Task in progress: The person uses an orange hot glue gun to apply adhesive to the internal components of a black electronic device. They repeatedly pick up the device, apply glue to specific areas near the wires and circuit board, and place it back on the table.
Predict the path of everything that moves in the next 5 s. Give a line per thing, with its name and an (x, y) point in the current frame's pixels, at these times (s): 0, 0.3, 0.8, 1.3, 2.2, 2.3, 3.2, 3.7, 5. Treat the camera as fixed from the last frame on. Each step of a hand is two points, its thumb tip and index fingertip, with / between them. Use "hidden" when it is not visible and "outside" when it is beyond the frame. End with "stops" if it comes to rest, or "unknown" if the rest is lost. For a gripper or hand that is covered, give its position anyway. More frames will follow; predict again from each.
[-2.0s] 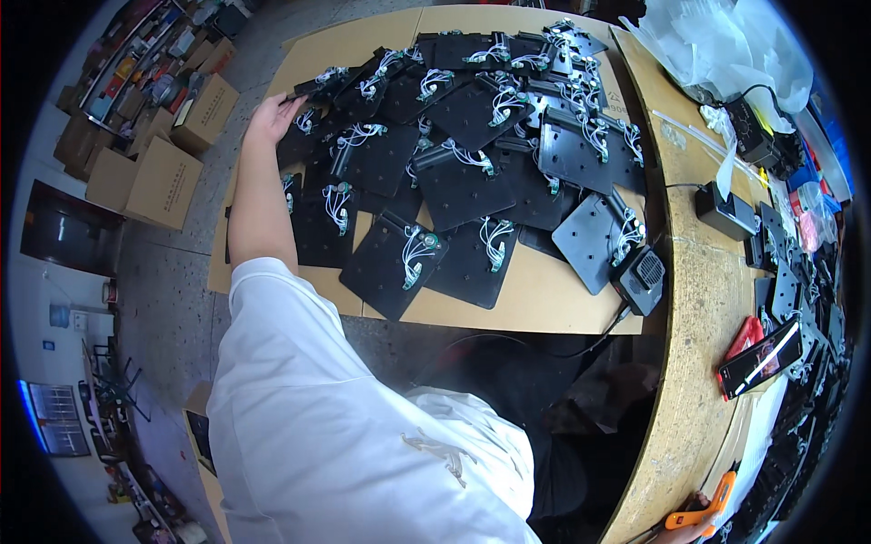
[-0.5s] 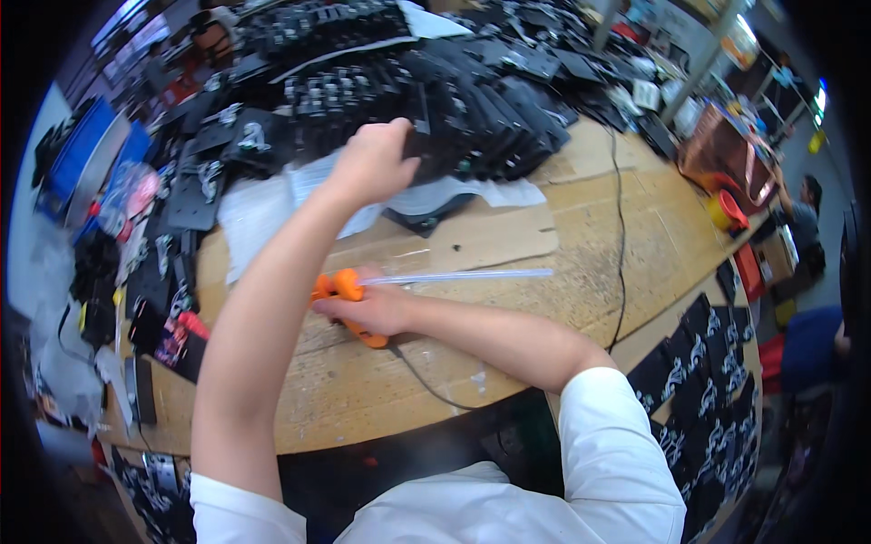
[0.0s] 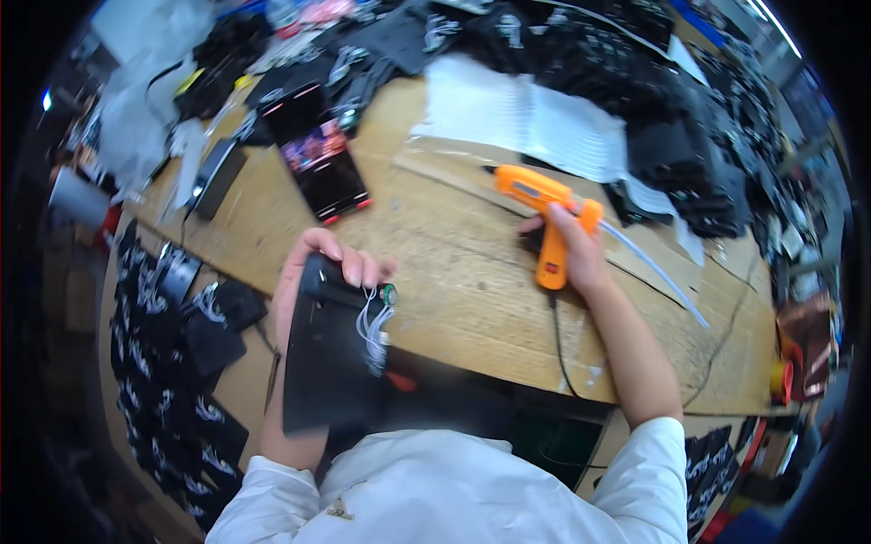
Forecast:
orange hot glue gun: (550, 207) (559, 213) (478, 345) (481, 357) (500, 316) (556, 241) (568, 214) (516, 281) (476, 301)
black plate with wires: (333, 343) (340, 302) (326, 312) (326, 314) (331, 312) (348, 298) (429, 298) (338, 299) (335, 296)
left hand: (329, 255)/(341, 249) (313, 230)/(343, 230) (312, 271)/(338, 252) (294, 251)/(332, 249) (307, 244)/(329, 238) (329, 229)/(345, 220) (418, 333)/(431, 334) (307, 312)/(290, 293) (300, 310)/(286, 294)
right hand: (549, 206)/(533, 207) (570, 215)/(542, 219) (498, 391)/(485, 348) (483, 413)/(491, 359) (521, 326)/(518, 334) (595, 233)/(552, 270) (596, 209)/(555, 224) (552, 296)/(511, 304) (506, 317)/(495, 318)

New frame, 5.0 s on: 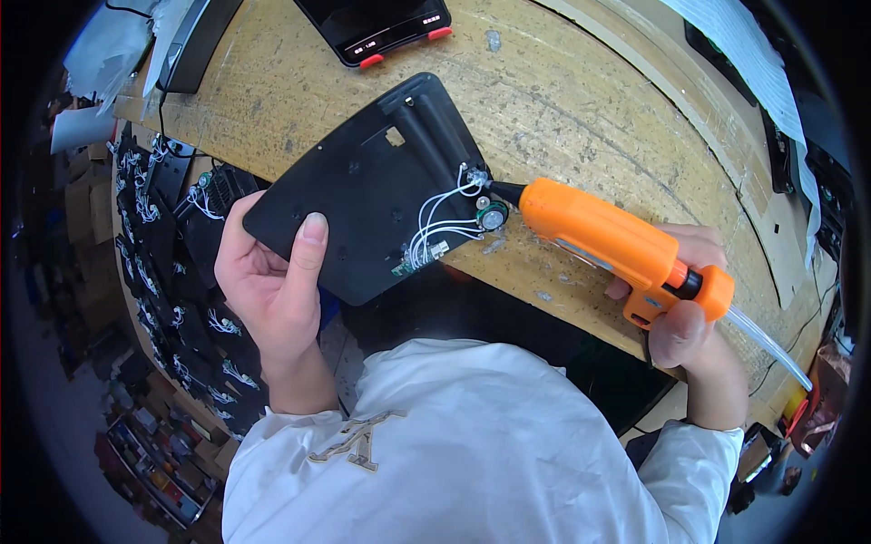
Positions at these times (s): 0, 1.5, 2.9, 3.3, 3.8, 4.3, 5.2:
orange hot glue gun: (619, 248) (604, 244) (586, 280) (713, 179) (707, 154) (713, 161) (658, 186)
black plate with wires: (374, 190) (370, 200) (370, 221) (118, 254) (105, 311) hidden hidden
left hand: (314, 219)/(291, 193) (318, 218)/(301, 194) (327, 245)/(299, 223) (111, 287)/(104, 281) (104, 324)/(103, 327) (123, 292)/(123, 297) unknown
right hand: (683, 330)/(625, 267) (622, 349)/(636, 277) (589, 373)/(634, 303) (751, 201)/(689, 184) (750, 168)/(700, 159) (746, 170)/(697, 148) (647, 211)/(632, 220)

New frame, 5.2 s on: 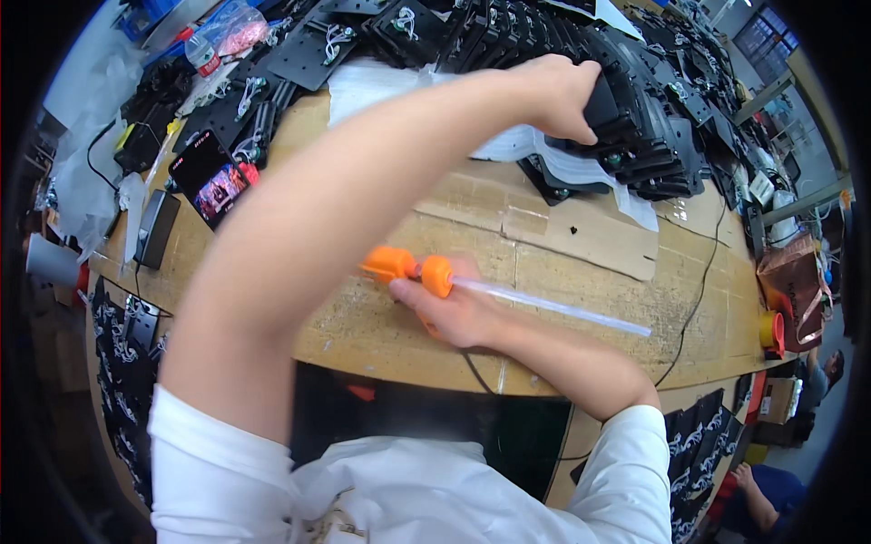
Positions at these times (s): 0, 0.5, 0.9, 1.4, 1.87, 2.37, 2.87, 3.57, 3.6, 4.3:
orange hot glue gun: (408, 269) (447, 321) (454, 297) (459, 241) (435, 265) (388, 343) (389, 342) (383, 344) (386, 342) (417, 283)
black plate with wires: (607, 106) (611, 93) (595, 65) (279, 277) (307, 283) (303, 282) (298, 282) (291, 279) (291, 278) (270, 291)
left hand: (583, 140)/(595, 78) (587, 138)/(593, 105) (557, 123)/(558, 88) (267, 305)/(236, 272) (303, 306)/(298, 308) (299, 308)/(293, 308) (298, 306)/(291, 309) (293, 301)/(290, 299) (293, 302)/(290, 299) (262, 311)/(256, 293)
right hand: (395, 287)/(410, 298) (418, 290)/(419, 291) (436, 273)/(428, 263) (476, 246)/(449, 257) (437, 300)/(431, 293) (380, 401)/(401, 335) (380, 399)/(411, 338) (377, 392)/(417, 343) (380, 390)/(419, 342) (447, 289)/(420, 302)

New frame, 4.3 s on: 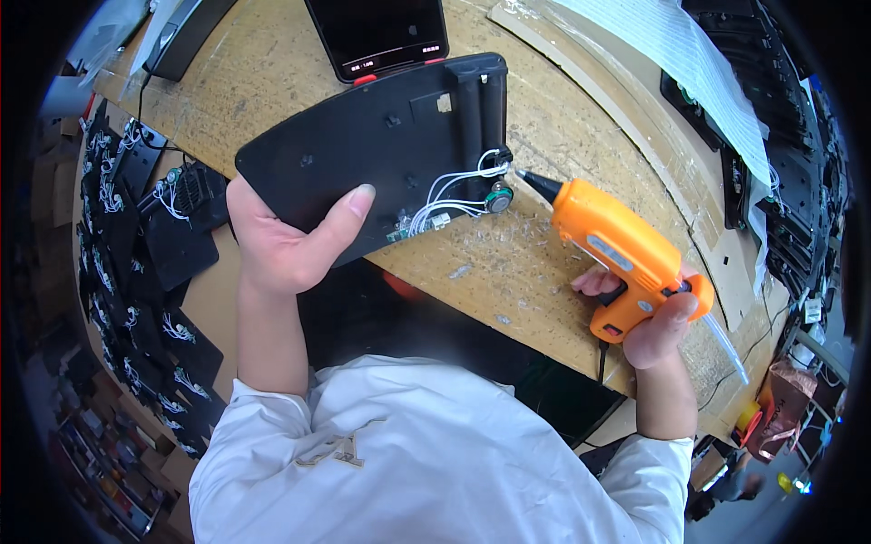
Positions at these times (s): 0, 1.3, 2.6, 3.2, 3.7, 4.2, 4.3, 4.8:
orange hot glue gun: (629, 256) (621, 251) (617, 247) (649, 251) (644, 250) (594, 273) (570, 284) (552, 289)
black plate with wires: (384, 160) (384, 160) (377, 156) (371, 177) (373, 222) stops
left hand: (355, 192)/(355, 158) (358, 197)/(357, 160) (348, 198)/(346, 169) (346, 205)/(295, 101) (348, 236)/(308, 173) (349, 234)/(312, 170) stops
right hand: (690, 309)/(601, 267) (667, 304)/(598, 259) (657, 298)/(592, 261) (705, 296)/(619, 272) (703, 294)/(616, 268) (619, 325)/(597, 287) (583, 345)/(587, 297) (546, 359)/(577, 306)

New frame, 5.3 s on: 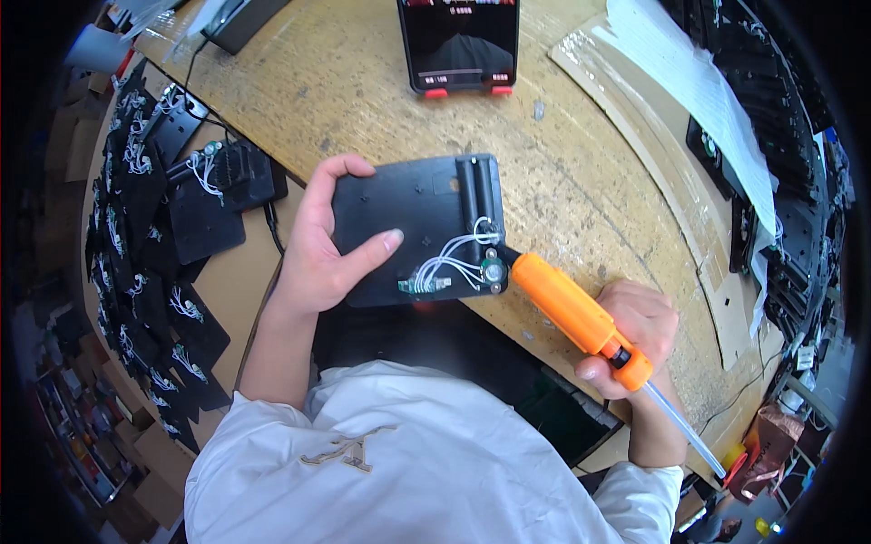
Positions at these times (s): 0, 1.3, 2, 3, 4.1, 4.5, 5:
orange hot glue gun: (574, 313) (634, 299) (679, 266) (664, 248) stops
black plate with wires: (419, 228) (415, 232) (133, 294) (159, 394) (166, 354) (203, 366) (235, 387)
left hand: (398, 239)/(375, 172) (387, 245)/(362, 176) (120, 312)/(104, 316) (150, 416)/(69, 372) (165, 373)/(94, 340) (196, 386)/(112, 367) (227, 415)/(132, 382)
right hand: (559, 371)/(597, 334) (673, 339)/(619, 306) (715, 277)/(668, 274) (217, 408)/(155, 281) (714, 443)/(648, 472) (362, 404)/(333, 306) (384, 401)/(408, 396)

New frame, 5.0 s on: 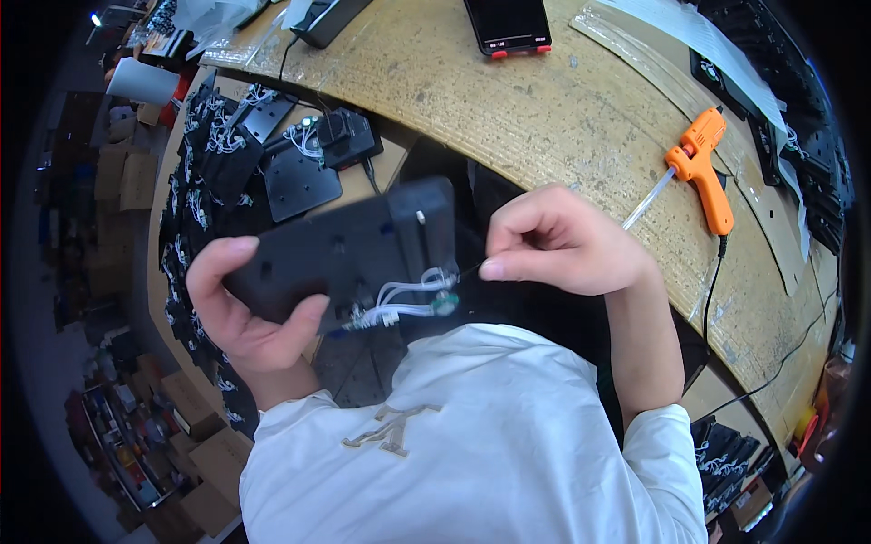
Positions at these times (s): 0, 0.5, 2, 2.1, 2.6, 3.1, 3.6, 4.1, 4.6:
black plate with wires: (347, 261) (349, 243) (236, 147) (233, 143) (387, 166) (397, 154) (526, 112) (560, 130) (560, 130)
left hand: (327, 306)/(239, 242) (329, 284)/(245, 219) (233, 170)/(188, 167) (226, 164)/(182, 166) (356, 200)/(273, 158) (352, 182)/(293, 138) (495, 102)/(456, 59) (493, 208)/(504, 229) (545, 394)/(544, 392)
right hand: (489, 280)/(510, 281) (484, 290)/(486, 265) unknown

